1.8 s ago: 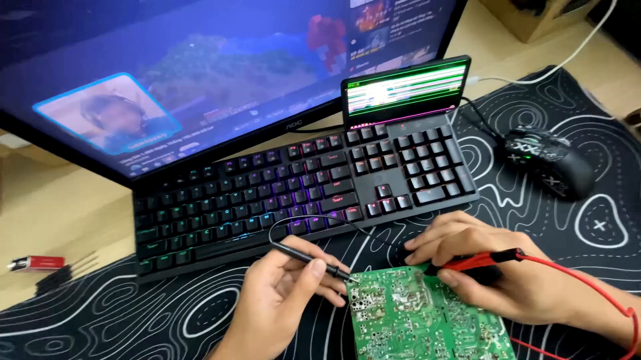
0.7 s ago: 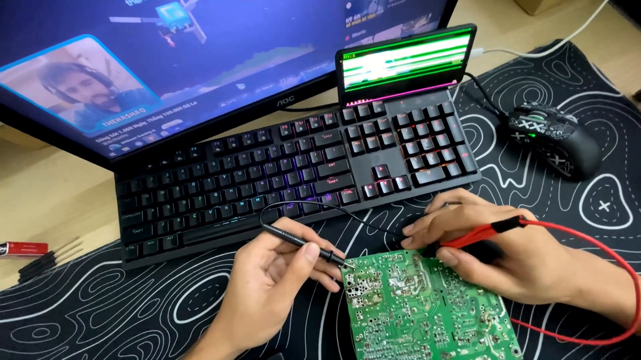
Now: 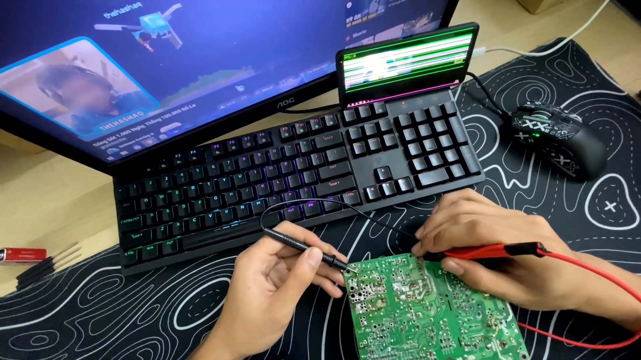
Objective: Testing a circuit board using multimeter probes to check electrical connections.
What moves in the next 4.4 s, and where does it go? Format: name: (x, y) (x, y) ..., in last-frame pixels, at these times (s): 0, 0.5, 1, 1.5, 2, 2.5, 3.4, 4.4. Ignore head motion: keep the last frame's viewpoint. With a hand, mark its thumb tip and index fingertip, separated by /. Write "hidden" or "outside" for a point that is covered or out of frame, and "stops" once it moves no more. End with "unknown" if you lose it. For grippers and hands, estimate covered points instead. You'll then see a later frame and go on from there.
left hand: (318, 255)/(328, 252) (318, 253)/(329, 250) (319, 252)/(328, 251) (318, 251)/(329, 250) (316, 248)/(327, 246) (309, 243)/(322, 245) (335, 265)/(340, 257) (326, 258)/(330, 252)
right hand: (444, 265)/(427, 253) (448, 270)/(427, 256) (454, 278)/(438, 266) (455, 276)/(438, 268) (454, 274)/(439, 269) (454, 274)/(438, 267) (454, 273)/(438, 264) (462, 270)/(441, 262)

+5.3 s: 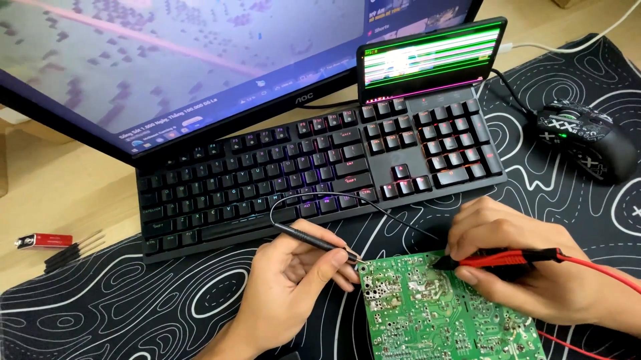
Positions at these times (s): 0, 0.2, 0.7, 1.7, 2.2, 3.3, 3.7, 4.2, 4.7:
right hand: (459, 273)/(453, 259) (459, 272)/(454, 261) (458, 271)/(444, 252) stops

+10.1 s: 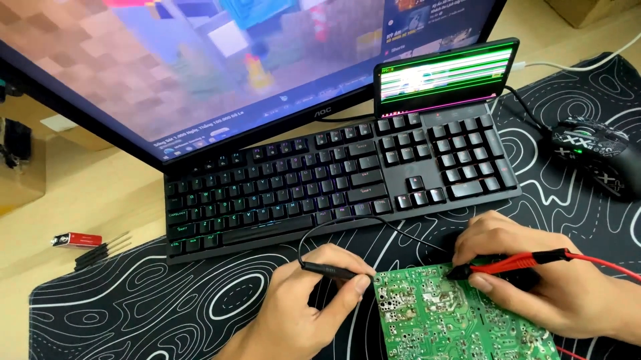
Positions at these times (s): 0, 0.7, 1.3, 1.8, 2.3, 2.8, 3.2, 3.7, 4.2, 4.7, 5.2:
black test probe: (335, 272) (338, 268) (339, 267) (342, 267) (343, 266) (344, 266) (344, 265) (346, 260) (342, 272) (341, 265) (343, 262)
left hand: (362, 279)/(368, 274) (366, 276)/(372, 275) (367, 276)/(375, 276) (376, 285)/(375, 279) (376, 286)/(374, 276) (376, 286)/(374, 276) (376, 285)/(376, 271) (376, 285)/(377, 275) (375, 284)/(376, 278) (371, 279)/(378, 278) (369, 275)/(379, 275)

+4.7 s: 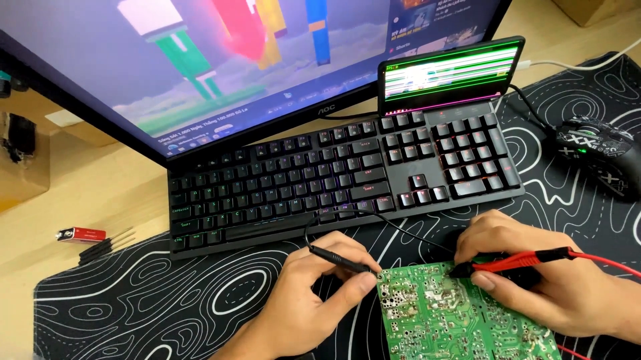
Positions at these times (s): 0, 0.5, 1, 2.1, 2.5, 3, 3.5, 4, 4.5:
red test probe: (511, 262) (512, 263) (516, 268) (517, 273) (517, 275) (519, 271) (519, 271) (520, 291) (513, 287)
left hand: (373, 276)/(380, 275) (371, 271)/(382, 271) (370, 270)/(381, 266) (375, 274)/(384, 273) (373, 270)/(380, 276) (372, 265)/(366, 291) (373, 265)/(376, 280) stops
right hand: (479, 278)/(456, 263) (480, 279)/(458, 264) (481, 282)/(461, 268) (483, 285)/(462, 268) (484, 287)/(461, 270) (480, 283)/(462, 269) (481, 282)/(461, 268) (479, 300)/(460, 282) (474, 299)/(453, 280)

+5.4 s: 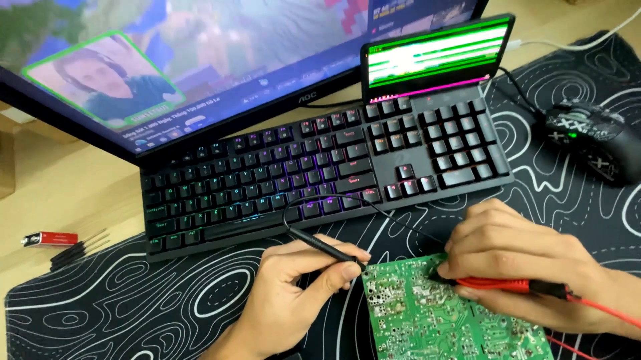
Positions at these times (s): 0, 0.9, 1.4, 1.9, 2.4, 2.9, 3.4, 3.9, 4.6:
black test probe: (327, 248) (326, 250) (321, 261) (318, 271) stops
red test probe: (501, 284) (498, 295) (494, 301) (493, 291) stops
left hand: (356, 266)/(362, 274) (357, 266)/(361, 275) (360, 271)/(367, 265) (362, 277)/(365, 272) (363, 279)/(369, 268) (359, 273)/(365, 269) stops
right hand: (459, 296)/(438, 275) (462, 307)/(439, 289) (449, 309)/(431, 292) (455, 297)/(439, 286) (454, 296)/(436, 285) (455, 295)/(438, 286) (457, 298)/(433, 283) (457, 297)/(434, 282) (458, 294)/(440, 288)

